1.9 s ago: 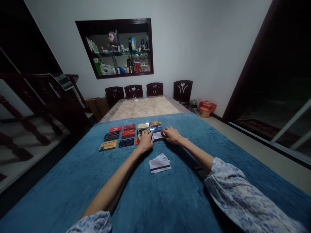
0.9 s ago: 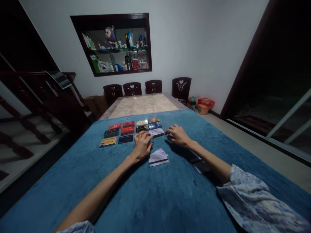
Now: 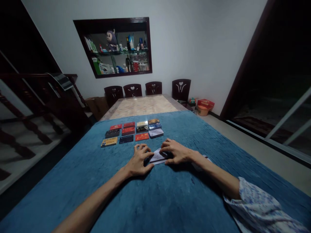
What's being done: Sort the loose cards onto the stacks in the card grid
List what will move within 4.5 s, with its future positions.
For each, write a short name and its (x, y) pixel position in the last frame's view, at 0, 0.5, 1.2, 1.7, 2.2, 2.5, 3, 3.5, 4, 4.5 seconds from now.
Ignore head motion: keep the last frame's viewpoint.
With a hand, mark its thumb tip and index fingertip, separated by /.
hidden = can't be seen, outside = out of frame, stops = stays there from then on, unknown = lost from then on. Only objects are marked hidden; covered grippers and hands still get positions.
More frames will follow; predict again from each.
pale lavender card: (157, 155) (157, 154) (157, 149) (156, 148) (155, 147) (155, 142) (155, 132) stops
left hand: (153, 165)/(156, 157) (152, 163)/(156, 159) (148, 151)/(152, 148) (148, 153)/(152, 147) (148, 152)/(151, 143) (150, 149)/(152, 138) (152, 138)/(152, 131) (152, 137)/(152, 132) stops
right hand: (164, 165)/(160, 156) (165, 161)/(162, 157) (162, 146)/(161, 147) (164, 148)/(158, 142) (164, 150)/(157, 139) (164, 145)/(158, 135) (162, 135)/(156, 127) (162, 135)/(158, 131) (160, 135)/(159, 132) (162, 134)/(160, 132)

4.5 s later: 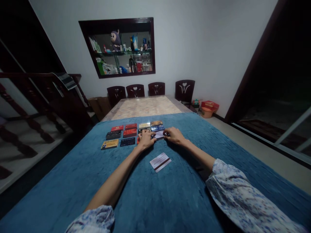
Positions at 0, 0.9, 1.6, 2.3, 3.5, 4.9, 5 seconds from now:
pale lavender card with magnetic stripe: (160, 162) (160, 162) (160, 161) (159, 155) (158, 156) (159, 134) (159, 134)
left hand: (156, 139)/(156, 135) (150, 150)/(154, 146) (157, 171)/(158, 162) (150, 158)/(156, 155) (154, 162)/(153, 155) (155, 137)/(155, 135) (155, 137)/(155, 135)
right hand: (165, 137)/(163, 135) (168, 142)/(165, 139) (167, 166)/(162, 158) (164, 153)/(161, 153) (165, 161)/(160, 151) (164, 136)/(164, 133) (163, 136)/(163, 133)

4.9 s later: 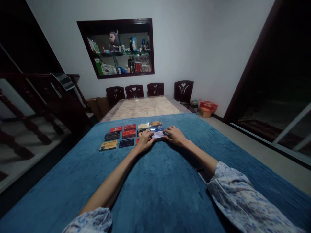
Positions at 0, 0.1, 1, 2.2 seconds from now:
pale card with magnetic stripe: (207, 175) (207, 175) (207, 175) (210, 169)
left hand: (155, 138)/(155, 136) (154, 138)/(155, 136) (155, 140)/(156, 137) (205, 174)/(198, 173)
right hand: (163, 137)/(163, 134) (163, 137)/(162, 134) (169, 139)/(166, 136) (203, 163)/(204, 166)

